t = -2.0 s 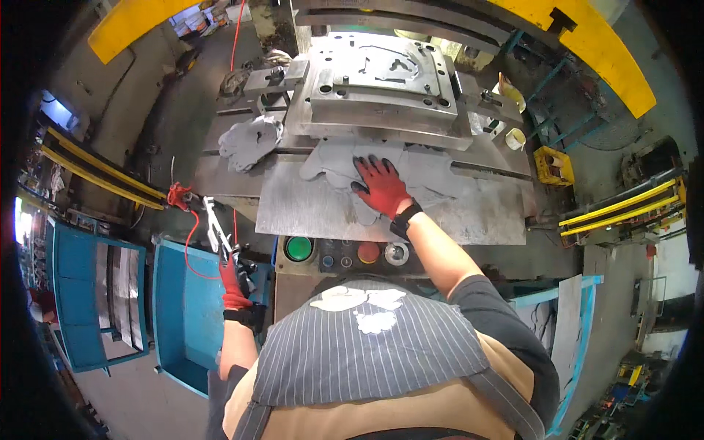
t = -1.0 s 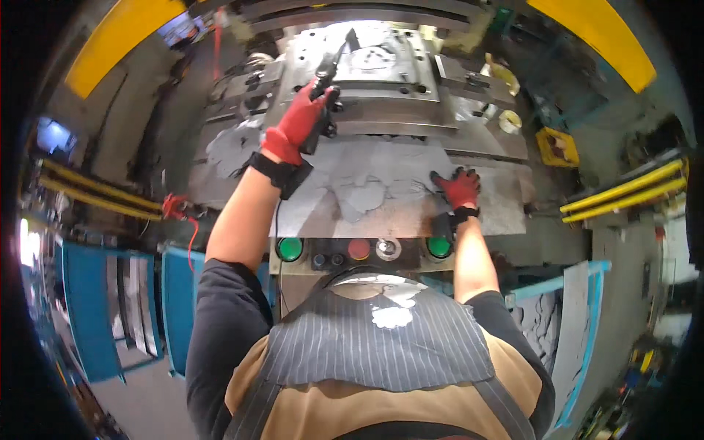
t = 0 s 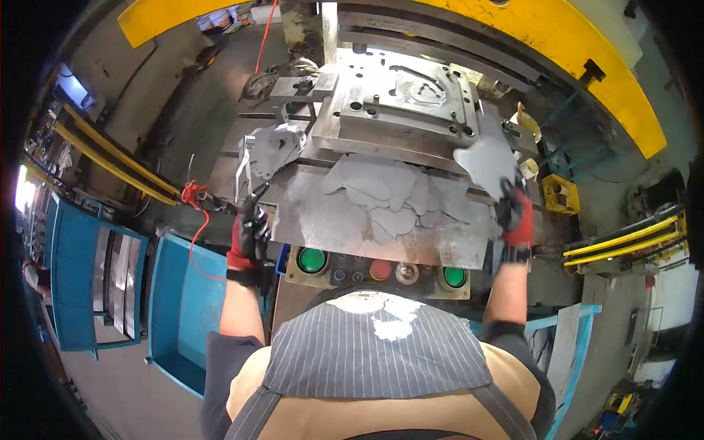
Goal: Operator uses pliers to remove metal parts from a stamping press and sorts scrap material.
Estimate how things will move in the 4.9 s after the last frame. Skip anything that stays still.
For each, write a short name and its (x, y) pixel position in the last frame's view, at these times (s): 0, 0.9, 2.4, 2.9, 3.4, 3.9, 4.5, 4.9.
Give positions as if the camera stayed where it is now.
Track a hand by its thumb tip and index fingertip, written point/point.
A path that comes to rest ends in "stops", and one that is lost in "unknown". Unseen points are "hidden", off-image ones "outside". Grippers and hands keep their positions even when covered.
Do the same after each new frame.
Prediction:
long metal pliers: (243, 181) (232, 218) hidden (230, 274) (256, 208) (393, 113) (278, 156) (250, 170)
flat gray metal plate: (487, 159) (407, 83) hidden (419, 88) (419, 88) (414, 88) (286, 122) (273, 146)
flat gray metal plate: hidden hidden hidden hidden (387, 209) (500, 234) (474, 216) (451, 209)
left hand: (252, 207)/(260, 207) (248, 248)/(253, 240) (298, 260)/(298, 259) (240, 273)/(241, 270) (274, 232)/(273, 220) (401, 120)/(400, 115) (284, 181)/(287, 175) (251, 187)/(259, 192)
right hand: (502, 190)/(507, 175) (419, 84)/(427, 72) (458, 281)/(456, 280) (364, 214)/(369, 189) (382, 225)/(369, 207) (516, 256)/(510, 247) (489, 247)/(485, 235) (465, 236)/(465, 226)

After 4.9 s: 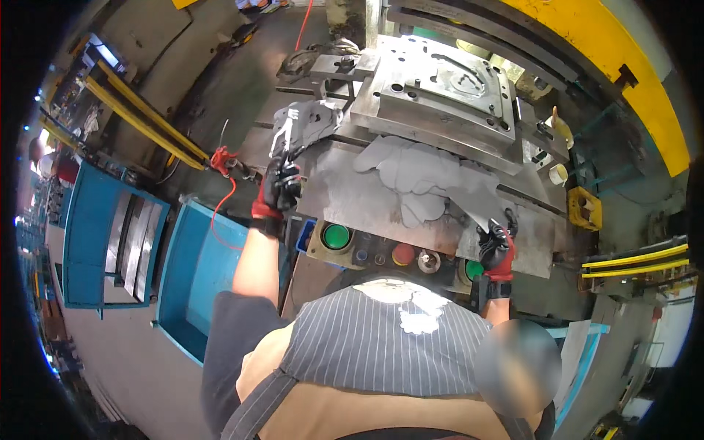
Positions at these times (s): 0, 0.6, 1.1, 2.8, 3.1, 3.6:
long metal pliers: (284, 140) (288, 133) (279, 176) hidden hidden (266, 245)
flat gray metal plate: (480, 200) (464, 203) (486, 118) (456, 77) stops
left hand: (283, 157)/(291, 162) (297, 156)/(295, 152) (292, 206)/(290, 198) (328, 239)/(324, 236) (327, 240)/(323, 239) (270, 251)/(272, 252)
right hand: (491, 229)/(492, 220) (470, 236)/(482, 217) (522, 139)/(515, 137) (479, 272)/(478, 266) (470, 278)/(477, 269) (481, 230)/(485, 224)

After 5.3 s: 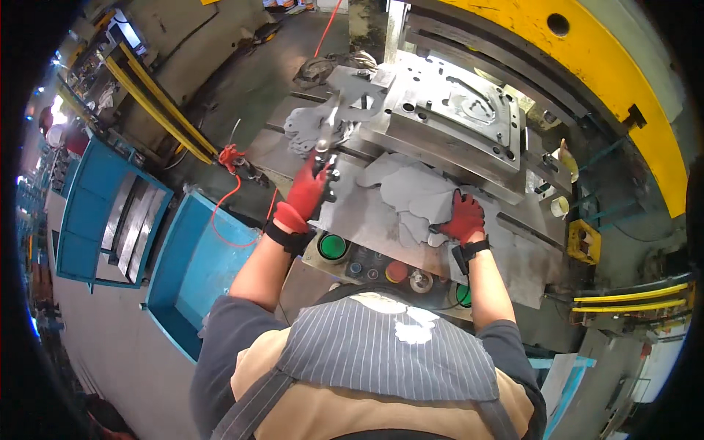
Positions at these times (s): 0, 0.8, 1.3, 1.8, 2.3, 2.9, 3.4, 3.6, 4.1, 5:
long metal pliers: (328, 130) (331, 162) (348, 179) (344, 183) (346, 169) (345, 140) (284, 182) (268, 197) (249, 204) hidden
flat gray metal plate: (354, 96) (319, 127) stops
flat gray metal plate: hidden hidden hidden (436, 209) (430, 208) (400, 207) (477, 105) (462, 98) (468, 110) (468, 110)
left hand: (328, 166)/(321, 152) (339, 198)/(347, 191) (359, 209)/(367, 200) (354, 217)/(359, 205) (368, 211)/(369, 192) (366, 198)/(372, 181) (308, 213)/(307, 200) (293, 221)/(294, 212) (273, 223)/(273, 218) (326, 248)/(321, 249)
right hand: (438, 230)/(461, 190) (443, 230)/(464, 196) (447, 231)/(466, 194) (448, 242)/(435, 190) (439, 246)/(442, 191) (435, 223)/(434, 205) (492, 105)/(492, 108) (481, 106)/(487, 109) (499, 184)/(509, 173) (466, 304)/(465, 300)

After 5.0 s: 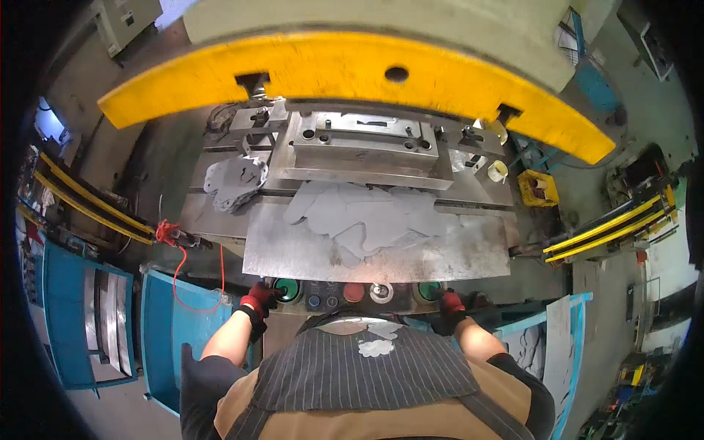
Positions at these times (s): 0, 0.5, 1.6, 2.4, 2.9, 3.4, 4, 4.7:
long metal pliers: hidden hidden (352, 131) (234, 217) (217, 216) (206, 263) (229, 299) (225, 302)
flat gray metal plate: (372, 120) (372, 120) (371, 106) (230, 180) stops
flat gray metal plate: hidden hidden (387, 224) (442, 230) (396, 126) (371, 106) stops
left hand: (283, 290)/(278, 292) (269, 291)/(272, 291) (356, 142)/(356, 143) (240, 229)/(247, 225) (221, 245)/(232, 246) (222, 288)/(227, 297) (235, 294)/(241, 291) (277, 290)/(278, 289)
right hand: (436, 296)/(434, 293) (445, 296)/(446, 291) (403, 234)/(401, 212) (447, 254)/(446, 241) (428, 122)/(422, 117) (379, 101)/(385, 92) (493, 258)/(497, 251) (439, 293)/(434, 289)

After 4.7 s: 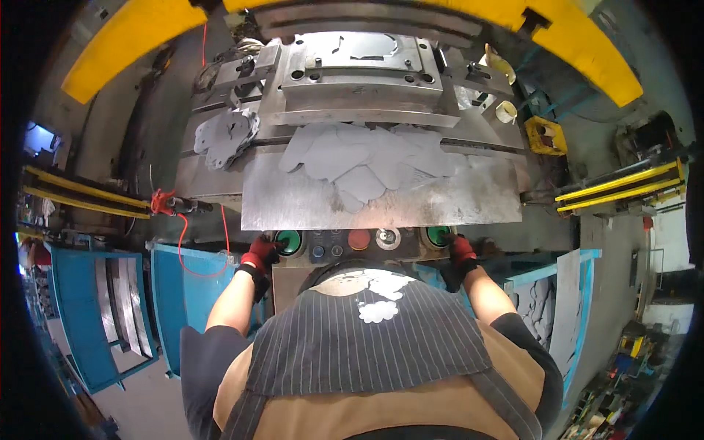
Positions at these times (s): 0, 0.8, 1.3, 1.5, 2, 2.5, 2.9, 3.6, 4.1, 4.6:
long metal pliers: (228, 264) (223, 267) (218, 220) (282, 127) (351, 55) (231, 153) (210, 168) (215, 215) (193, 228) hidden
flat gray metal plate: (367, 46) (367, 46) (367, 46) (367, 46) (368, 43) (224, 127) (224, 136) stops
flat gray metal plate: hidden hidden (338, 155) (385, 161) (398, 171) (399, 176) (408, 155) (363, 41) stops
left hand: (280, 244)/(281, 243) (235, 267)/(234, 261) (240, 240)/(239, 223) (286, 172)/(291, 153) (354, 60)/(360, 71) (248, 171)/(245, 158) (211, 182)/(219, 188) (235, 234)/(238, 222) (219, 243)/(220, 234) (275, 242)/(278, 246)
right hand: (448, 239)/(442, 234) (413, 207)/(417, 194) (344, 164)/(334, 156) (417, 165)/(403, 146) (422, 193)/(419, 175) (420, 194)/(420, 181) (444, 170)/(438, 152) (382, 33)/(390, 31) (419, 89)/(423, 74) (451, 247)/(449, 236)

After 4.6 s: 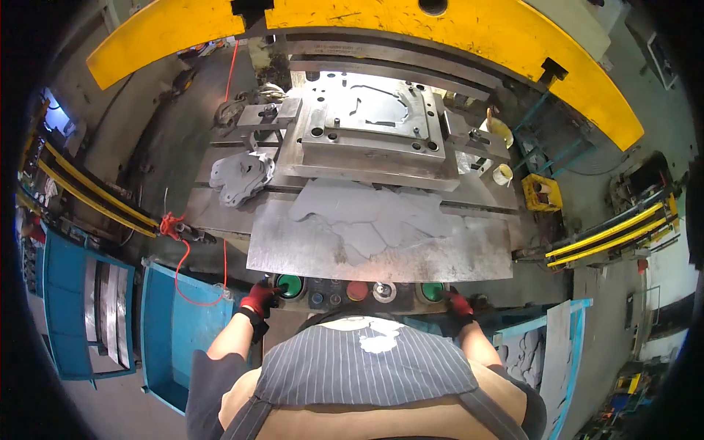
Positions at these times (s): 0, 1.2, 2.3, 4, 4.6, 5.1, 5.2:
long metal pliers: hidden (221, 301) (363, 128) (225, 235) (259, 291) hidden hidden
flat gray metal plate: (380, 104) (380, 104) (381, 104) (241, 175) stops
flat gray metal plate: hidden hidden (386, 229) (379, 106) stops
left hand: (276, 283)/(278, 288) (226, 296)/(230, 293) (372, 134)/(371, 140) (238, 261)/(246, 246) (263, 288)/(263, 287) (283, 286)/(280, 284) (283, 285)/(279, 284)
right hand: (444, 302)/(442, 292) (441, 258)/(446, 246) (398, 249)/(417, 218) (392, 106)/(400, 99) (466, 293)/(469, 287) (437, 294)/(438, 288) (437, 292)/(438, 286)

